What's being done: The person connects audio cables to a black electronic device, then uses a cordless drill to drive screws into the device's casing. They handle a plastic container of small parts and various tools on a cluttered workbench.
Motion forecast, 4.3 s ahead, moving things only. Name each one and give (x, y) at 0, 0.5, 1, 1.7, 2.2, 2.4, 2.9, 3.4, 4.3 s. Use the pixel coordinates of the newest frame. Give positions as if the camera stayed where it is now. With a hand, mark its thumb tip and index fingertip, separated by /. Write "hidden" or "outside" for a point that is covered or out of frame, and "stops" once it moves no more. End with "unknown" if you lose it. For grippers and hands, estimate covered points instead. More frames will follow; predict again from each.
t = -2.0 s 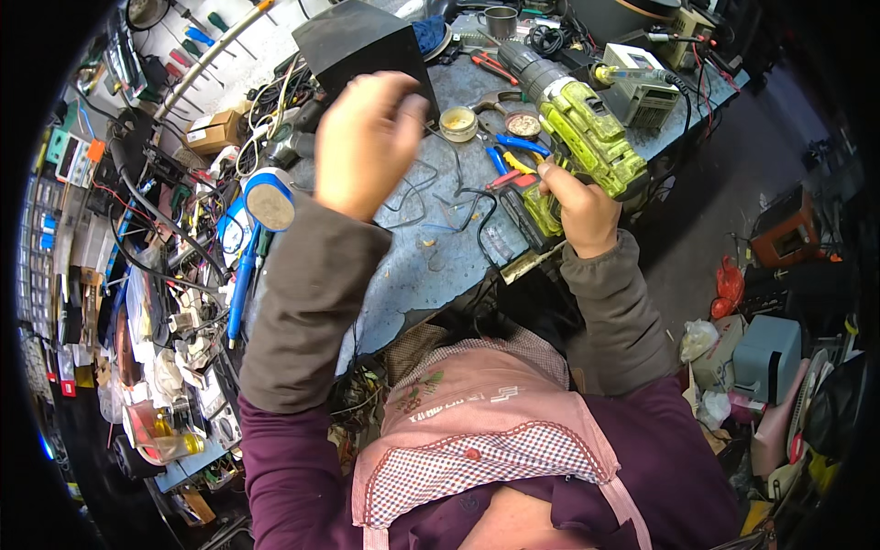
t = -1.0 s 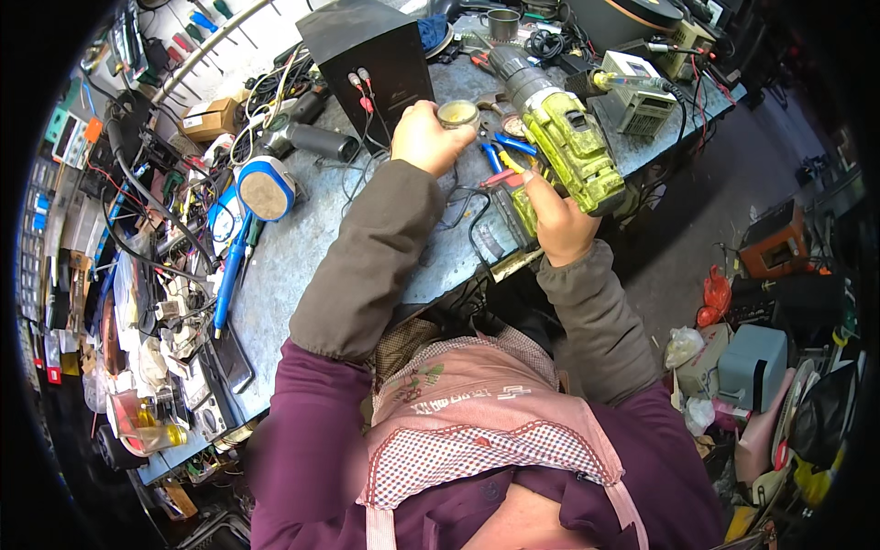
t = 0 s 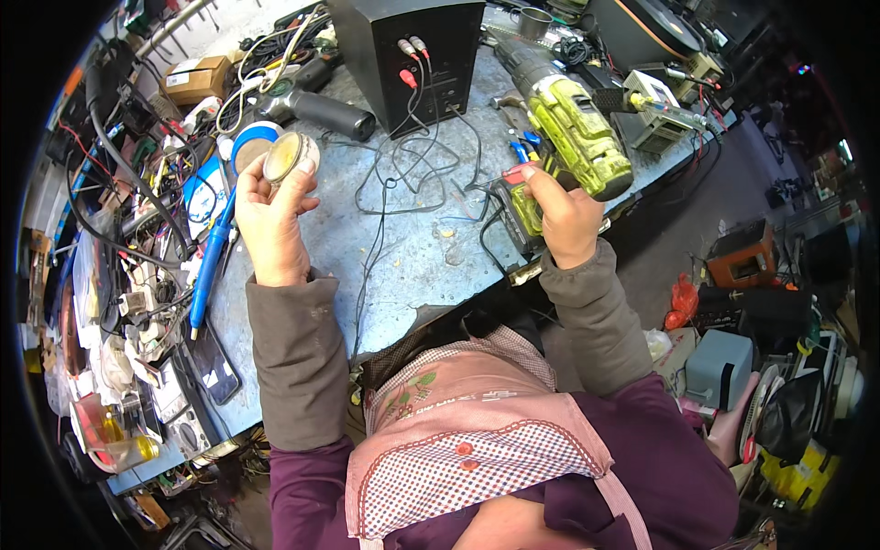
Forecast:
small round flux jar: (290, 158) (280, 160) (282, 161) (426, 314) (417, 376) (454, 389) (441, 363) (434, 372) (162, 264)
round jar lid: hidden hidden (547, 114) (526, 320) (458, 384) (473, 395) (454, 363) (446, 374) hidden
left hand: (306, 162)/(280, 151) (288, 162)/(272, 151) (288, 164)/(276, 149) (452, 364)/(449, 273) (453, 414)/(470, 357) (466, 416)/(495, 370) (473, 399)/(463, 351) (466, 396)/(438, 345) (250, 182)/(181, 167)
right hand: (527, 175)/(534, 148) (573, 156)/(590, 121) (526, 121)/(568, 94) (513, 351)/(533, 275) (468, 412)/(442, 375) (481, 417)/(450, 379) (446, 401)/(426, 339) (435, 407)/(419, 342) (393, 294)/(399, 283)

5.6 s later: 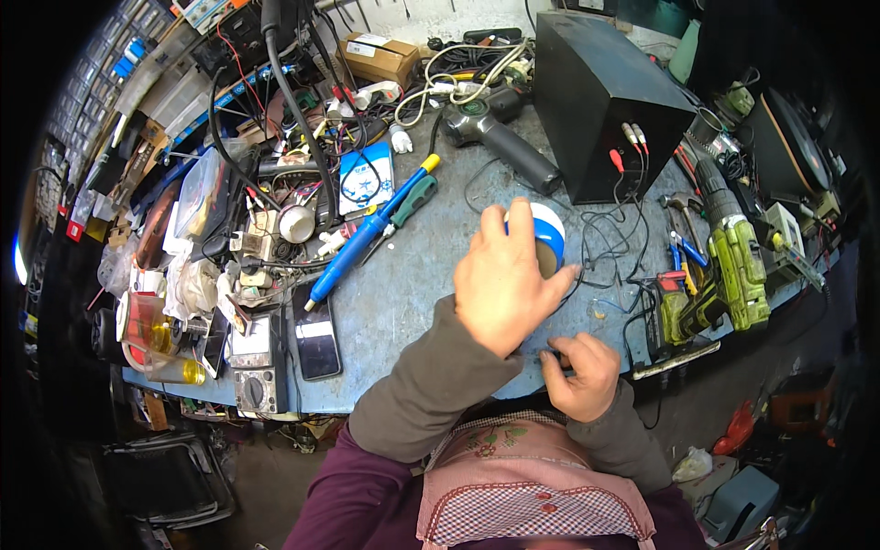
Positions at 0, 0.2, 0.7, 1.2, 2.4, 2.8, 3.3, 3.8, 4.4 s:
small blue and white speaker: (539, 239) (532, 239) (515, 242) stops
black subwoofer box: (608, 107) (608, 107) (608, 107) (608, 107) (608, 107) (608, 107) (593, 114) (505, 68) (563, 75)
dark grey massage gun: (502, 140) (502, 140) (502, 140) (496, 138) (464, 149) stops
left hand: (562, 268)/(521, 206) (549, 270)/(511, 212) (433, 171)/(428, 162) (472, 142)/(497, 118) (436, 140)/(463, 116) (628, 119)/(641, 71) (595, 84)/(600, 49) outside outside
right hand: (550, 354)/(555, 346) (549, 358)/(554, 351) (404, 383)/(392, 367) (418, 385)/(408, 365) (407, 382)/(398, 359) (446, 328)/(451, 292) (451, 307)/(464, 270) (464, 326)/(479, 289) (455, 324)/(467, 286)

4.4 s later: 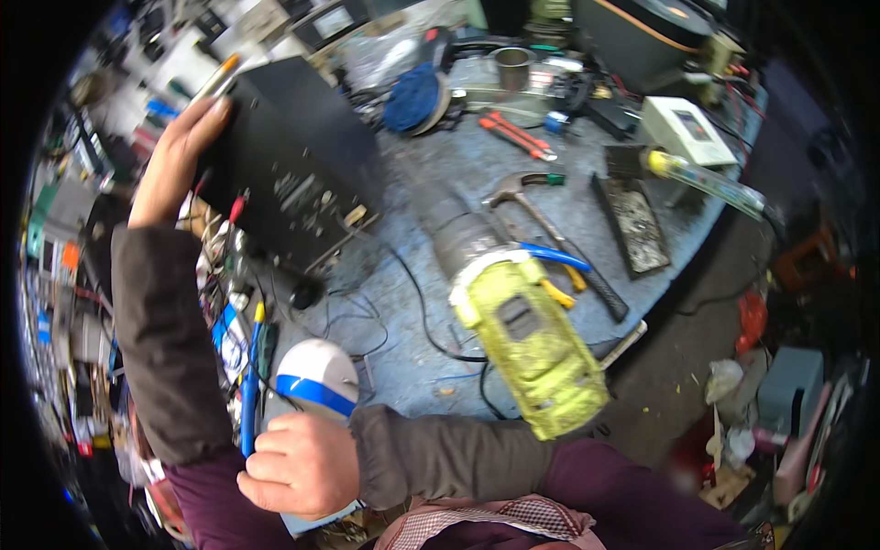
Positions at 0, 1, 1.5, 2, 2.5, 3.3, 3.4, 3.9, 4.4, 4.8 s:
green cordless drill: (520, 323) (520, 323) (520, 323) (570, 178) (570, 180) (578, 165) (583, 165) (599, 173) (612, 164) (614, 160)
small blue and white speaker: (318, 379) (318, 379) (318, 379) (318, 379) (318, 379) (399, 323) stops
black subwoofer box: (291, 165) (339, 184) stops
blue desoldering pump: (250, 392) (250, 392) (250, 392) (250, 392) (250, 392) (250, 392) (250, 392) (242, 400) (268, 408) (265, 413)
green-handled screwdriver: (267, 357) (267, 357) (267, 357) (267, 357) (267, 357) (267, 357) (267, 357) (283, 339) (299, 331) (309, 348)
thick black power cable: hidden hidden hidden hidden hidden (239, 426) (239, 426) (239, 426) (239, 426) (259, 396)
left hand: (223, 102)/(233, 102) (200, 426)/(173, 396) (290, 469)/(279, 458) (318, 460)/(314, 452) (320, 460)/(317, 453) (423, 348)/(389, 314) (405, 352)/(383, 318) (290, 375)/(271, 369) (334, 368)/(312, 364) (282, 360)/(269, 361)
right hand: (269, 492)/(247, 477) (248, 442)/(257, 438) (537, 375)/(604, 337) (542, 224)/(563, 200) (537, 233)/(564, 200) (548, 219)/(578, 184) (551, 219)/(579, 188) (564, 220)/(579, 198) (576, 215)/(592, 188) (578, 210)/(592, 189)

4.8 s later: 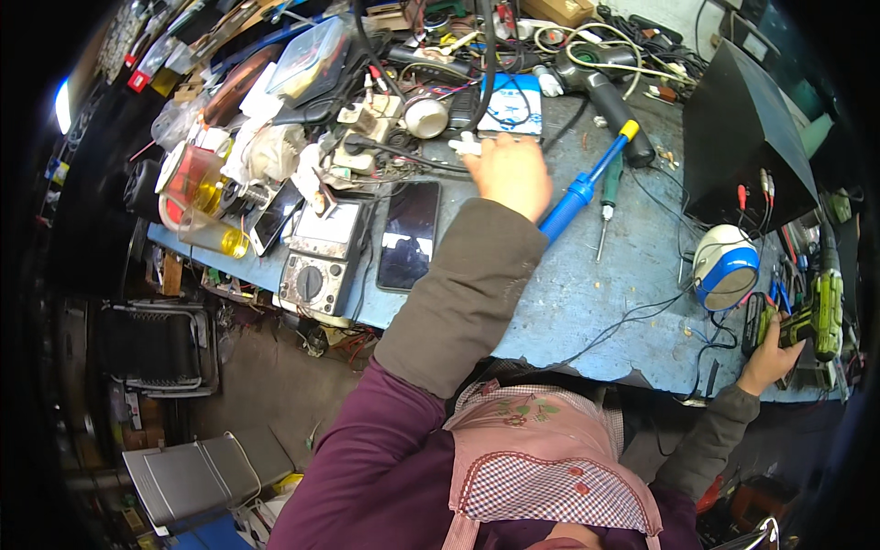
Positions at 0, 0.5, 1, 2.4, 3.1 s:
blue desoldering pump: (577, 195) (577, 195) (577, 195) (581, 177) (527, 140)
green-handled screwdriver: (609, 192) (609, 192) (609, 192) (590, 158) (534, 125)
thick black power cable: (495, 168) (499, 163) (468, 136) (493, 147) (493, 147)
left hand: (542, 167)/(523, 154) (531, 155)/(529, 149) (500, 129)/(491, 116) (583, 179)/(558, 120) (512, 143)/(492, 88)

